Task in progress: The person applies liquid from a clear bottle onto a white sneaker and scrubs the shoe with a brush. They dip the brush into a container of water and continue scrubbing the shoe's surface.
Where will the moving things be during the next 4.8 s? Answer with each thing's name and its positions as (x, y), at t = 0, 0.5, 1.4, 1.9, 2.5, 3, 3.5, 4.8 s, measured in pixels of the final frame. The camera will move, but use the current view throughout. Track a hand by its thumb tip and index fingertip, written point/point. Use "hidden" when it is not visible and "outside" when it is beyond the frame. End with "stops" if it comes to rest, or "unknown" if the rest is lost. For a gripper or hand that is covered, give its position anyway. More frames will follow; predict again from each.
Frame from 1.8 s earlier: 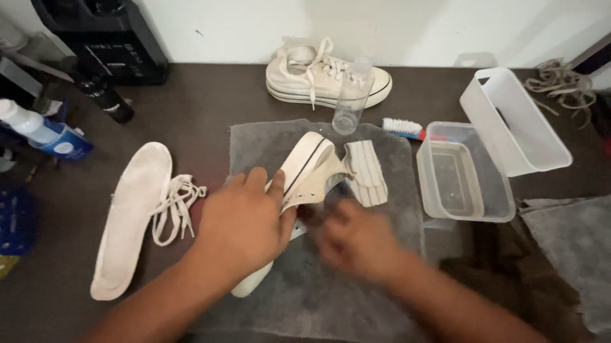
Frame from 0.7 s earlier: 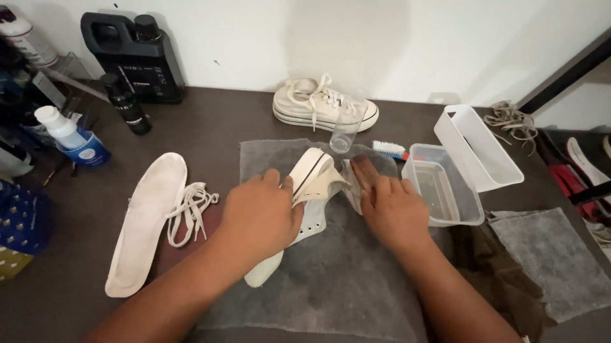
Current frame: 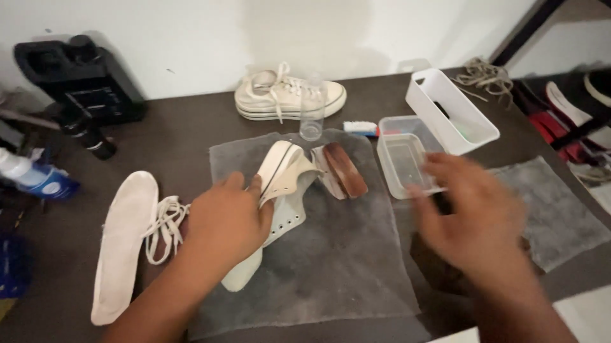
dark brown cloth: (449, 262) (458, 259) (322, 249) (328, 239) (317, 252) (314, 256) (314, 256) (333, 242)
right hand: (413, 186)/(425, 165) (451, 223)/(470, 196) (292, 200)/(294, 196) (299, 200)/(302, 199) (288, 217)/(294, 220) (271, 235)/(283, 240) (269, 242)/(286, 243) (303, 211)/(306, 210)

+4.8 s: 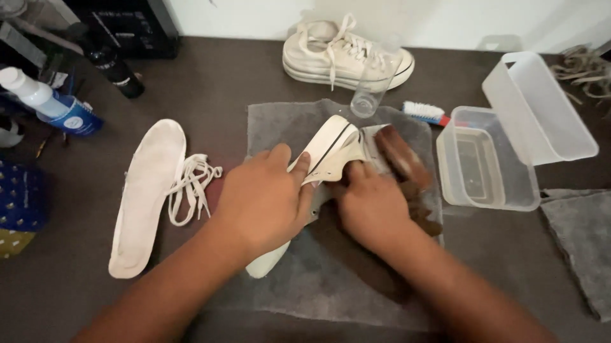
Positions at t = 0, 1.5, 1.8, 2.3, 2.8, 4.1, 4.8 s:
dark brown cloth: (368, 238) (364, 243) (366, 243) (363, 248) (372, 244) (358, 252) (356, 263)
right hand: (340, 198)/(343, 197) (336, 197)/(345, 197) (334, 197)/(343, 198) (326, 206)/(332, 208) (318, 236)/(323, 230) (331, 214)/(337, 221) (325, 227)/(333, 228)

